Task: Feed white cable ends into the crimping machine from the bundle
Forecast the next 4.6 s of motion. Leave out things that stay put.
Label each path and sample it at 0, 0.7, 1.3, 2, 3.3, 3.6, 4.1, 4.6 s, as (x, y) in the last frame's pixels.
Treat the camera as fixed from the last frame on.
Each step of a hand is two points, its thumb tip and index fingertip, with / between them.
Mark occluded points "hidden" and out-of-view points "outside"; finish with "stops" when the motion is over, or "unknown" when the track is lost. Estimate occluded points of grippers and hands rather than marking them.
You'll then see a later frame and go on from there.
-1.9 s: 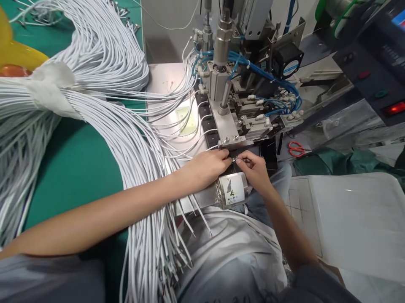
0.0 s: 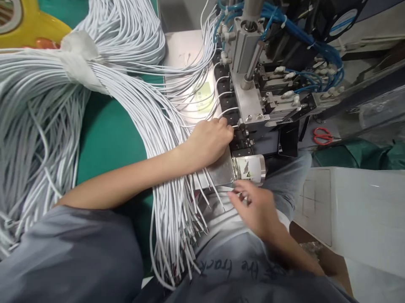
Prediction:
white cable: (232, 190) (257, 149) (253, 148) (253, 145) (254, 142) (252, 144) (250, 141) (249, 142)
left hand: (226, 135)/(224, 137) (259, 152)/(261, 156) (256, 148)/(258, 154) (251, 147)/(247, 150) (252, 143)/(254, 149) (247, 147)/(248, 151) (236, 146)/(246, 145) (237, 146)/(246, 143)
right hand: (233, 192)/(233, 188) (264, 150)/(261, 150) (260, 144)/(254, 147) (259, 146)/(254, 153) (263, 136)/(262, 140) (259, 139)/(258, 144) (254, 140)/(254, 144) (253, 140)/(254, 144)

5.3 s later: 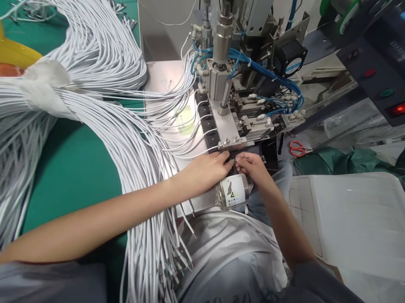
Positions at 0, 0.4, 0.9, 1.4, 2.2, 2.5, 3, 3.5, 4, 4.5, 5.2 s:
white cable: (233, 162) (225, 165) (205, 155) (209, 148) stops
white cable: hidden hidden (206, 200) (222, 202) (239, 172) (238, 173) (237, 170) (238, 170) (235, 161) (233, 160) (232, 160)
left hand: (221, 168)/(227, 164) (208, 170)/(207, 176) (198, 174)/(201, 179) (211, 197)/(211, 201) (238, 174)/(244, 176) (237, 176)/(241, 181) (226, 170)/(230, 170) (232, 173)/(237, 174) (223, 169)/(229, 165) (214, 169)/(231, 160) (217, 169)/(230, 159)
right hand: (233, 157)/(236, 163) (240, 157)/(242, 166) (210, 209)/(206, 209) (257, 181)/(253, 180) (245, 172)/(240, 170) (241, 172)/(237, 175) (240, 169)/(241, 181) (242, 168)/(240, 178) (242, 160)/(236, 165) (237, 159)/(236, 163) (234, 156)/(237, 164)

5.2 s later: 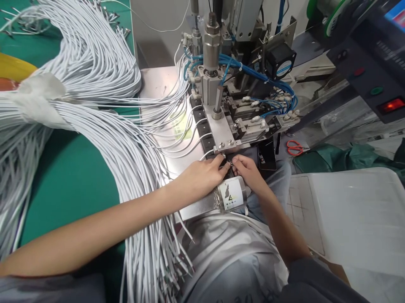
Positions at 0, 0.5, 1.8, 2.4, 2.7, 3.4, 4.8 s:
white cable: (229, 163) (225, 166) (223, 166) (214, 154) (207, 153) stops
white cable: hidden hidden hidden (187, 241) (192, 234) (234, 171) (233, 164)
left hand: (215, 172)/(227, 162) (208, 175)/(208, 180) (208, 177)/(208, 180) (202, 165)/(205, 162) (226, 184)/(221, 189) (230, 172)/(236, 173) (224, 171)/(230, 169)
right hand: (231, 159)/(234, 167) (240, 162)/(228, 159) (232, 172)/(225, 166) (198, 230)/(197, 229) (204, 228)/(205, 230) (238, 171)/(240, 168) (240, 163)/(234, 168)

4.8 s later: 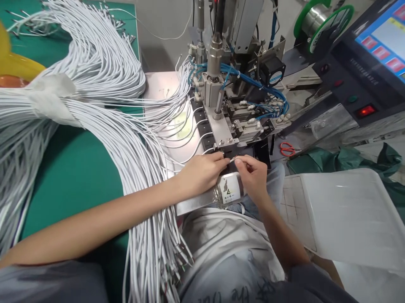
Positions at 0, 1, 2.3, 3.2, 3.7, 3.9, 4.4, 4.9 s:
white cable: (232, 160) (229, 161) (212, 152) (208, 150) stops
white cable: hidden hidden (174, 196) (240, 173) (234, 169) (233, 169) (234, 167) (230, 164)
left hand: (223, 167)/(228, 166) (216, 168)/(225, 162) (199, 157)/(200, 160) (234, 170)/(238, 172) (231, 170)/(235, 174) (231, 171)/(234, 175) (233, 171)/(236, 175) (226, 166)/(225, 170)
right hand: (237, 160)/(232, 164) (231, 160)/(232, 164) (176, 203)/(176, 200) (242, 177)/(241, 173) (238, 169)/(233, 170) (237, 169)/(233, 173) (237, 167)/(232, 167) (235, 166)/(230, 171)

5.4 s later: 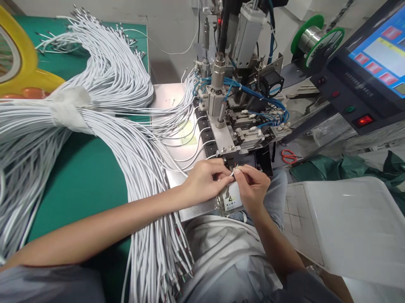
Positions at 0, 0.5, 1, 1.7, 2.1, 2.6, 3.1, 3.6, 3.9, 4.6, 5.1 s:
white cable: (232, 173) (232, 170) (233, 169) (231, 167) (230, 168) (231, 168) (217, 158) (218, 159) hidden hidden hidden
white cable: hidden hidden hidden hidden hidden hidden hidden (192, 229) (248, 203) (242, 185) (239, 180)
left hand: (232, 175)/(230, 182) (229, 174)/(227, 181) (230, 173)/(232, 177) (218, 175)/(228, 170) (218, 174)/(227, 169) (220, 174)/(227, 169) (207, 168)/(209, 169) (210, 166)/(212, 170) (248, 207)/(249, 198) (242, 186)/(245, 193) (239, 184)/(239, 191)
right hand: (236, 170)/(232, 177) (237, 171)/(233, 168) (238, 166)/(237, 170) (233, 167)/(233, 170) (232, 167)/(233, 170) (231, 165)/(234, 170) (244, 179)/(241, 185) (193, 235)/(186, 238) (238, 207)/(240, 209) (246, 184)/(241, 183) (244, 179)/(238, 184)

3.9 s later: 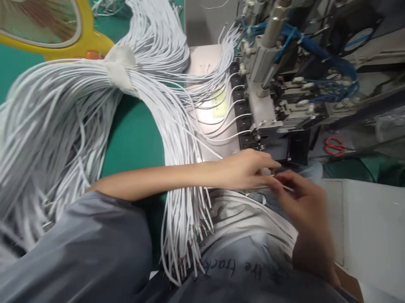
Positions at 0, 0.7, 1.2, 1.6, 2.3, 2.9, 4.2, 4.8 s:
white cable: (278, 182) (276, 161) (272, 157) (269, 156) (270, 153) (269, 152) (259, 144) (260, 146)
left hand: (279, 185)/(280, 177) (276, 162)/(277, 171) (272, 160)/(270, 168) (265, 159)/(265, 164) (270, 158)/(266, 166) (266, 155)/(262, 163) (244, 152)/(255, 148) (246, 151)/(255, 148)
right hand: (265, 184)/(266, 186) (281, 161)/(274, 159) (278, 157)/(270, 161) (274, 157)/(271, 166) (278, 153)/(275, 149) (275, 147)/(273, 152) (265, 142)/(263, 147) (263, 142)/(263, 146)

